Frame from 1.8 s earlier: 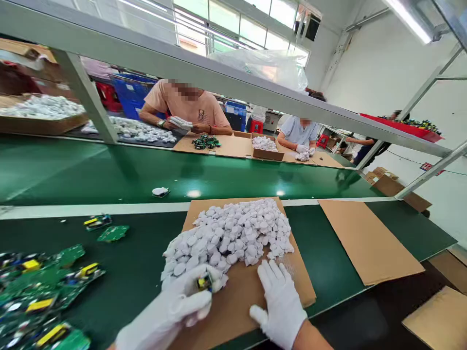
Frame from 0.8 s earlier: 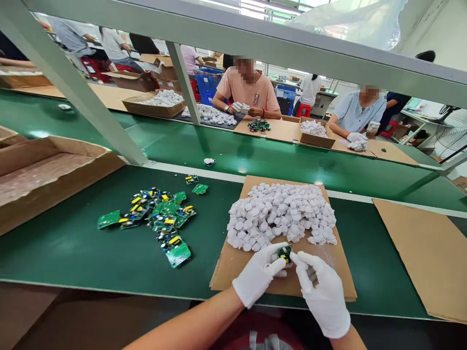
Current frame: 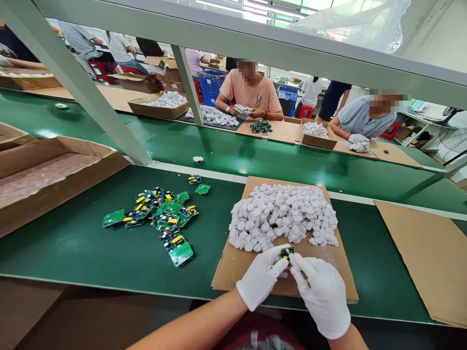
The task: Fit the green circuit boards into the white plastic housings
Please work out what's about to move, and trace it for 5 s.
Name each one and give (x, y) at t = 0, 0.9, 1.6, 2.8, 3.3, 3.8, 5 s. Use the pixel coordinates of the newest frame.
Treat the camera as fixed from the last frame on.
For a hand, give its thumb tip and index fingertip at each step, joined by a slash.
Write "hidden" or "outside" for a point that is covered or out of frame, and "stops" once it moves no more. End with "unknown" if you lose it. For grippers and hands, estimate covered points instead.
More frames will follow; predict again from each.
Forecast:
green circuit board: (286, 254) (288, 256) (297, 259) (295, 265) (295, 271) (297, 270) (297, 262)
white plastic housing: (293, 259) (292, 267) (298, 267) (302, 267) (303, 273) (307, 275) (298, 271)
left hand: (293, 261)/(296, 254) (301, 261)/(296, 269) (300, 263)/(298, 271) (295, 266)/(300, 262) (294, 266)/(295, 271) (299, 270)/(303, 271) (297, 263)/(301, 275)
right hand: (296, 266)/(293, 254) (295, 273)/(290, 253) (290, 269)/(290, 246) (301, 261)/(293, 244) (297, 267)/(288, 251) (308, 259)/(297, 238) (291, 263)/(287, 246)

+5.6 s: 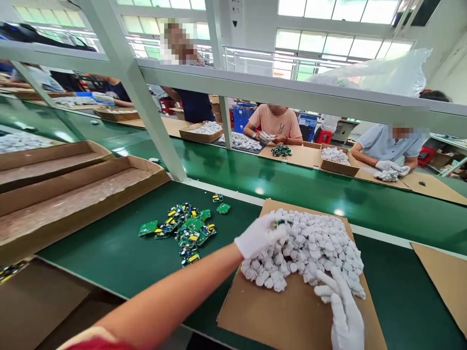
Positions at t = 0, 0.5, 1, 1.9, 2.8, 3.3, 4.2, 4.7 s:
green circuit board: (278, 225) (257, 186) (231, 194) stops
white plastic housing: (282, 228) (256, 210) (231, 191) stops
green circuit board: (223, 208) (223, 208) (224, 209) (265, 320) (278, 321) (277, 324) (303, 307) (305, 316)
white plastic housing: hidden hidden hidden (289, 287) hidden hidden (313, 318) (312, 317)
left hand: (290, 228)/(290, 224) (260, 189)/(256, 185) (222, 219)/(232, 209) (271, 299)/(282, 310) (280, 307)/(288, 315) (279, 307)/(288, 315) (306, 314)/(309, 304) (306, 335)/(313, 301)

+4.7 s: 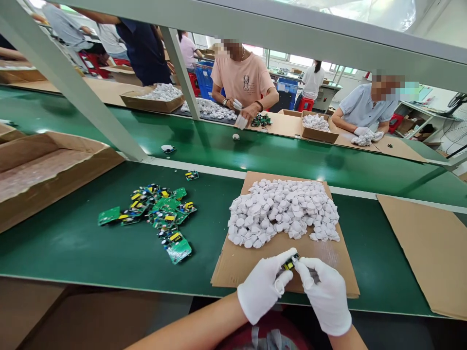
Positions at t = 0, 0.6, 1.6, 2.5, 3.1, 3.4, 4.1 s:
white plastic housing: (296, 262) (294, 261) (293, 271) (296, 269) (295, 269) (297, 266) (297, 275)
left hand: (292, 276)/(297, 251) (307, 271)/(300, 269) (298, 260)/(297, 267) (297, 261)/(297, 271) (299, 265)/(300, 268) (295, 266)/(299, 266) (293, 274)/(297, 266)
right hand: (300, 265)/(298, 265) (297, 267)/(289, 255) (296, 267)/(290, 258) (289, 266)/(290, 243) (295, 262)/(289, 245) (300, 259)/(290, 244) (293, 265)/(288, 241)

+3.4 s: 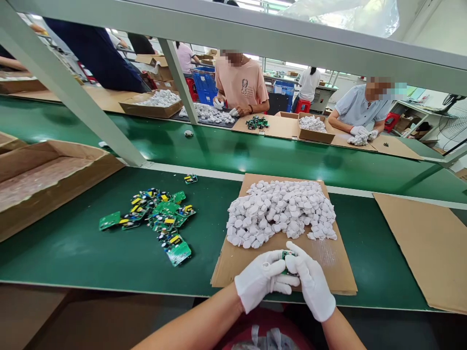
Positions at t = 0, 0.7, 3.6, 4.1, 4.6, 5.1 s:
green circuit board: (288, 261) (285, 266) (180, 157) stops
white plastic housing: (291, 262) (290, 271) (179, 154) stops
green circuit board: (178, 252) (178, 252) (178, 252) (199, 211) (262, 264) (273, 263)
white plastic housing: hidden hidden hidden hidden (296, 230) (306, 249)
left hand: (291, 264)/(296, 264) (290, 272)/(294, 264) (208, 236)/(201, 212) (206, 214)/(211, 208) (260, 261)/(270, 257) (271, 263)/(280, 257)
right hand: (297, 258)/(288, 243) (290, 264)/(285, 241) (291, 246)/(287, 235) (290, 245)/(287, 235) (293, 233)/(295, 225) (303, 243)/(304, 243)

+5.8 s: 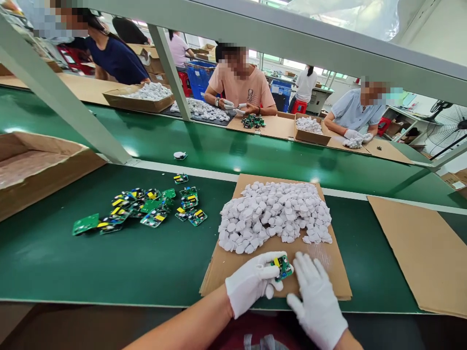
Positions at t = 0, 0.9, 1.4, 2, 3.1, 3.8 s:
green circuit board: (282, 267) (285, 262) (286, 263) (285, 263) (282, 258) (288, 264)
left hand: (281, 268)/(284, 255) (287, 264)/(287, 255) (289, 272)/(292, 252) (301, 271)/(293, 273) (288, 261)/(293, 263) (295, 269)/(296, 275)
right hand: (296, 289)/(294, 258) (297, 276)/(294, 270) (298, 272)/(296, 266) (288, 271)/(284, 258) (287, 273)/(289, 255) (286, 275)/(288, 246)

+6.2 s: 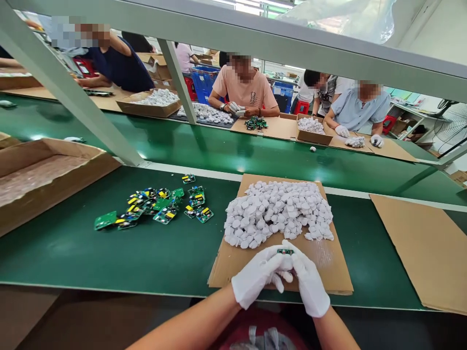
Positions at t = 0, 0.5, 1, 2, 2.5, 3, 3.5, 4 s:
green circuit board: (285, 252) (283, 255) (286, 254) (287, 251) (284, 242) (239, 163) (230, 166) (221, 168)
white plastic housing: (286, 262) (283, 264) (286, 262) (287, 260) (285, 250) (243, 165) (226, 164) (226, 164)
left hand: (291, 257)/(297, 263) (294, 264)/(295, 271) (290, 258)/(295, 265) (293, 259)/(297, 259) (293, 250)/(294, 251) (250, 162)/(244, 161) (230, 177)/(231, 170) (194, 224)/(214, 205)
right hand: (293, 253)/(284, 240) (290, 254)/(279, 245) (291, 258)/(281, 242) (284, 261)/(281, 241) (294, 252)/(285, 230) (300, 240)/(299, 224) (303, 236)/(301, 223) (295, 239)/(296, 225)

